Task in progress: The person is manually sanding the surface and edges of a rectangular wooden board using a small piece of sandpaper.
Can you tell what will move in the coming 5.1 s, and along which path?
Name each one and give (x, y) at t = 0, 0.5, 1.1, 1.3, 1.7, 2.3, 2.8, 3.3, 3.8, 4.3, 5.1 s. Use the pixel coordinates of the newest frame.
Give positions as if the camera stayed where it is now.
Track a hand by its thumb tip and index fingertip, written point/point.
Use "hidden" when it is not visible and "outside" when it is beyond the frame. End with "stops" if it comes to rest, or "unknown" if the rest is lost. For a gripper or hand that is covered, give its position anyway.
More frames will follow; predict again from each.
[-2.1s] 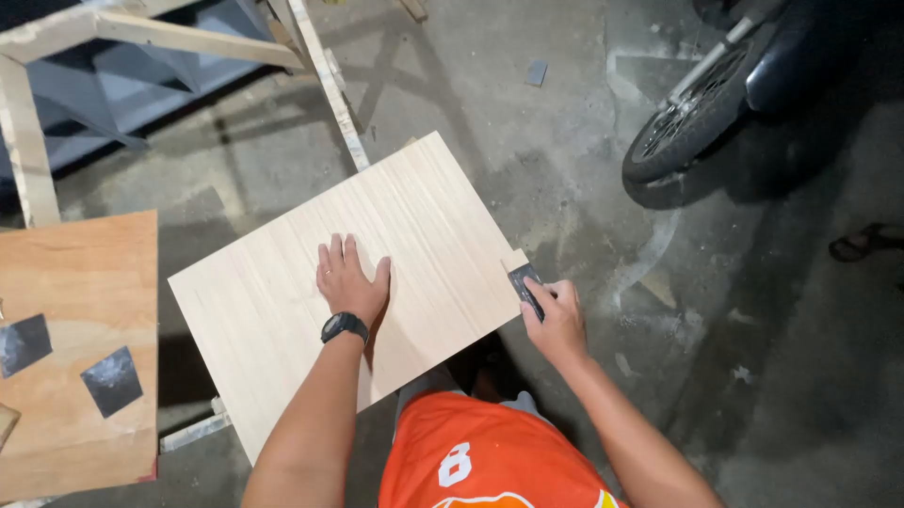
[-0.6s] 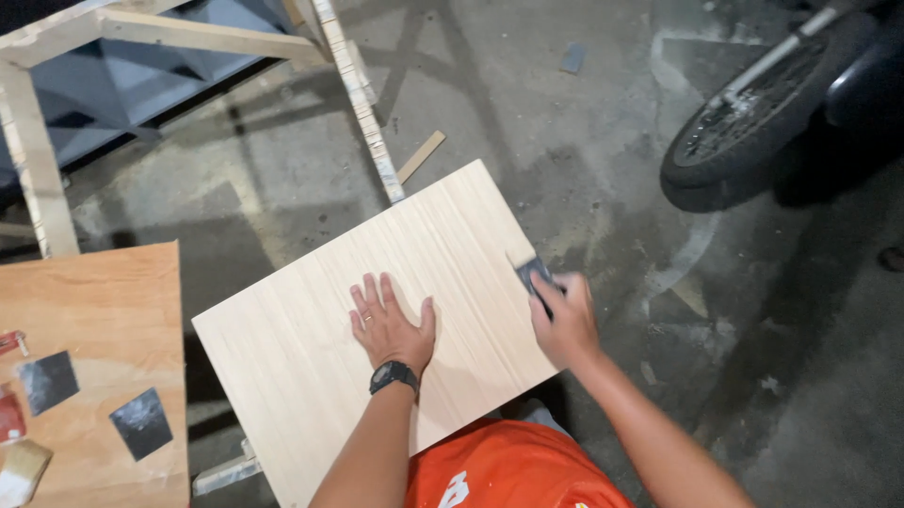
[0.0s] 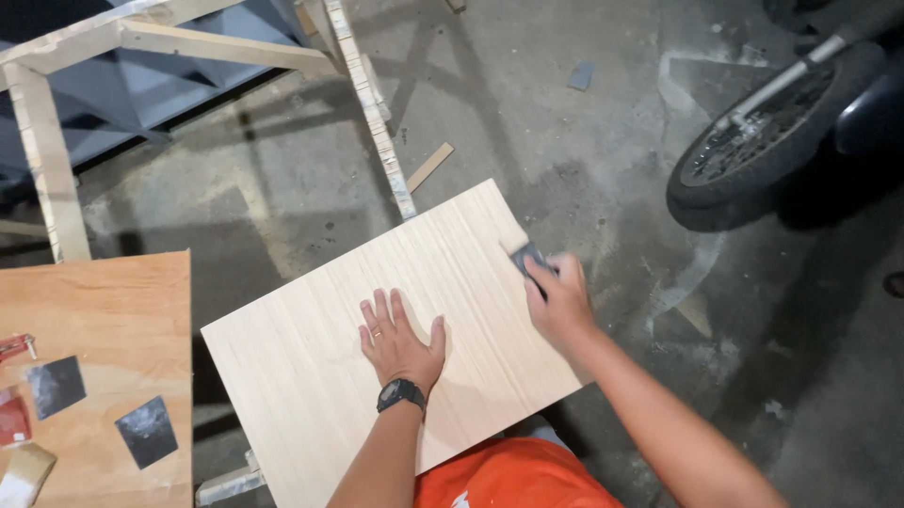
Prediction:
wooden sanding block wrapped in dark sandpaper: (531, 264) (504, 176) (540, 302) (485, 185) (515, 235) (540, 321) (474, 179) (581, 380) (474, 187) (541, 347) (450, 175)
right hand: (528, 283)/(526, 264) (505, 195)/(503, 173) (538, 320)/(535, 303) (488, 205)/(483, 190) (514, 255)/(511, 234) (542, 341)/(538, 325) (476, 200)/(471, 183) (584, 404)/(580, 382) (474, 206)/(470, 190) (546, 369)/(536, 348) (456, 197)/(448, 181)

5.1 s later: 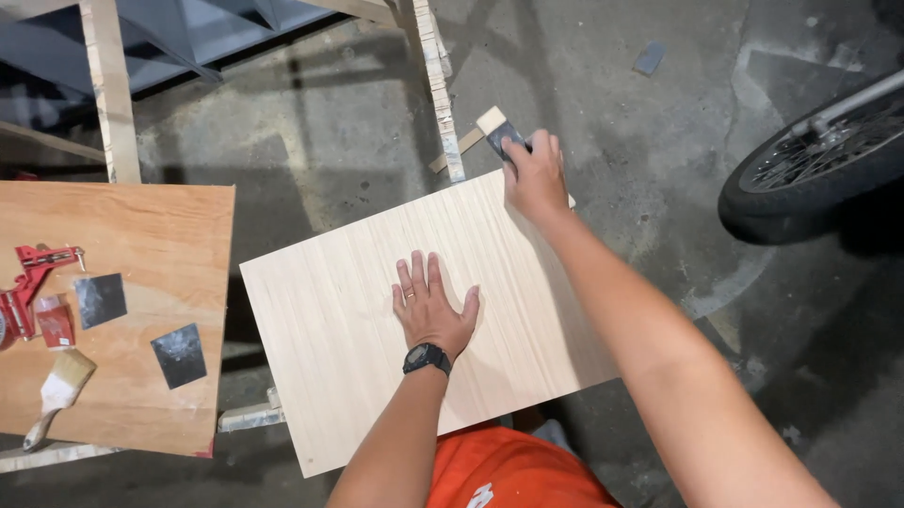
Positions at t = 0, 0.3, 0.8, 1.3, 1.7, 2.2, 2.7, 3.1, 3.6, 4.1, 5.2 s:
wooden sanding block wrapped in dark sandpaper: (507, 141) (576, 308) (528, 126) (559, 298) (533, 164) (527, 160) (622, 392) (662, 384) (672, 414) (670, 417) (653, 387)
left hand: (476, 293)/(433, 256) (477, 292)/(435, 255) (477, 292)/(433, 257) (476, 290)/(433, 255) (478, 296)/(435, 259) (476, 293)/(433, 257) (480, 289)/(436, 254) (478, 292)/(436, 258) (529, 289)/(515, 254) (601, 320)/(587, 269) (530, 342)/(536, 325)
right hand: (510, 165)/(504, 147) (577, 329)/(573, 307) (530, 145)/(527, 128) (561, 323)/(557, 300) (532, 185)/(531, 169) (526, 183)/(526, 162) (615, 413)/(616, 391) (650, 402)/(662, 386) (659, 433)/(675, 414) (654, 438)/(671, 418) (643, 407)/(655, 387)

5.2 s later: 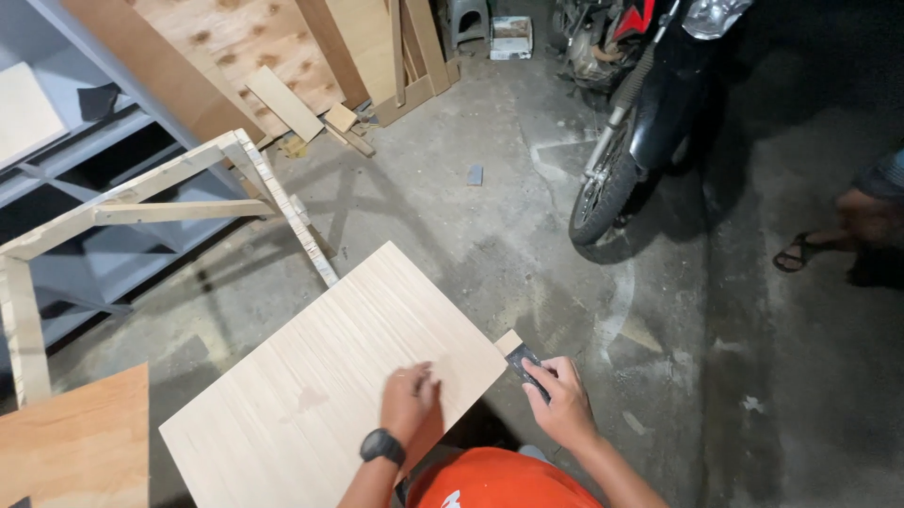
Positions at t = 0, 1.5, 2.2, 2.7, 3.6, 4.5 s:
wooden sanding block wrapped in dark sandpaper: (525, 364) (440, 337) (461, 369) (386, 298) (442, 367) (446, 359)
left hand: (432, 380)/(432, 366) (363, 392)/(327, 374) stops
right hand: (529, 385)/(524, 362) (443, 352)/(439, 339) (465, 392)/(457, 371) (387, 314)/(384, 300) (445, 387)/(438, 370) (450, 377)/(443, 359)

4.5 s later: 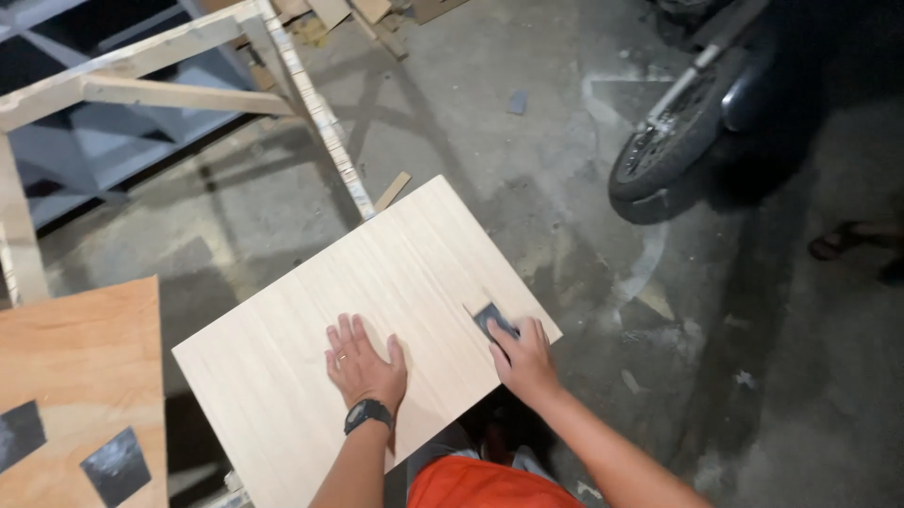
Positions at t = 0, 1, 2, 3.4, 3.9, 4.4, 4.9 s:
wooden sanding block wrapped in dark sandpaper: (492, 323) (589, 382) (568, 383) (443, 214) (491, 282) (478, 261) (450, 226)
left hand: (396, 343)/(357, 318) (456, 333)/(432, 304) (410, 358)/(395, 330) (392, 337)/(353, 314) stops
right hand: (493, 343)/(488, 323) (583, 404)/(587, 383) (569, 403)/(569, 381) (443, 231)/(441, 213) (492, 302)/(487, 280) (479, 280)/(474, 259) (451, 245)/(446, 226)

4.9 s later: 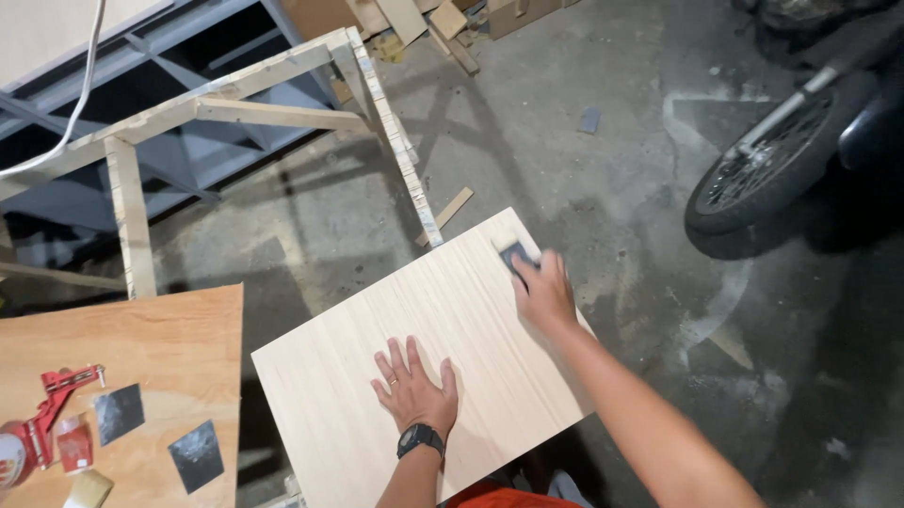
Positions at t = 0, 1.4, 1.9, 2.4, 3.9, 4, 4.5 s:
wooden sanding block wrapped in dark sandpaper: (517, 260) (563, 374) (493, 266) (510, 302) (523, 345) (494, 303) (491, 291)
left hand: (445, 364)/(409, 338) (426, 370)/(383, 353) stops
right hand: (516, 279)/(513, 259) (566, 394)/(560, 366) (498, 285)/(488, 261) (511, 322)/(507, 298) (526, 367)/(518, 343) (498, 323)/(490, 301) (495, 312)/(489, 289)

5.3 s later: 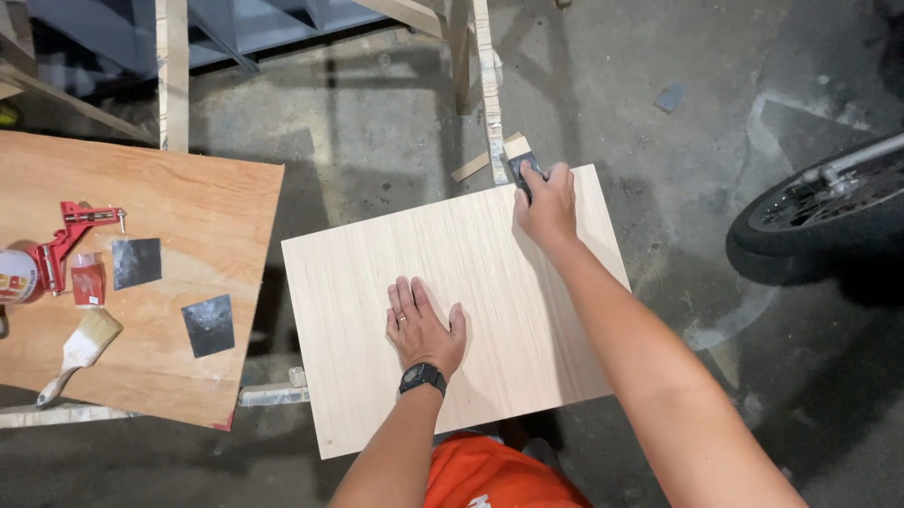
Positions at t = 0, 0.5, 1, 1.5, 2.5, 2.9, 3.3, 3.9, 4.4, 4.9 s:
wooden sanding block wrapped in dark sandpaper: (525, 171) (583, 389) (537, 177) (563, 369) (574, 388) (524, 213) (532, 233) (593, 406) (547, 296) (564, 360)
right hand: (520, 194)/(522, 168) (576, 410)/(583, 383) (529, 198)/(533, 175) (558, 393)/(560, 367) (569, 409)/(573, 382) (520, 232)/(521, 209) (528, 254)/(529, 228) (587, 429)/(593, 401) (542, 315)/(544, 293) (559, 382)/(558, 356)

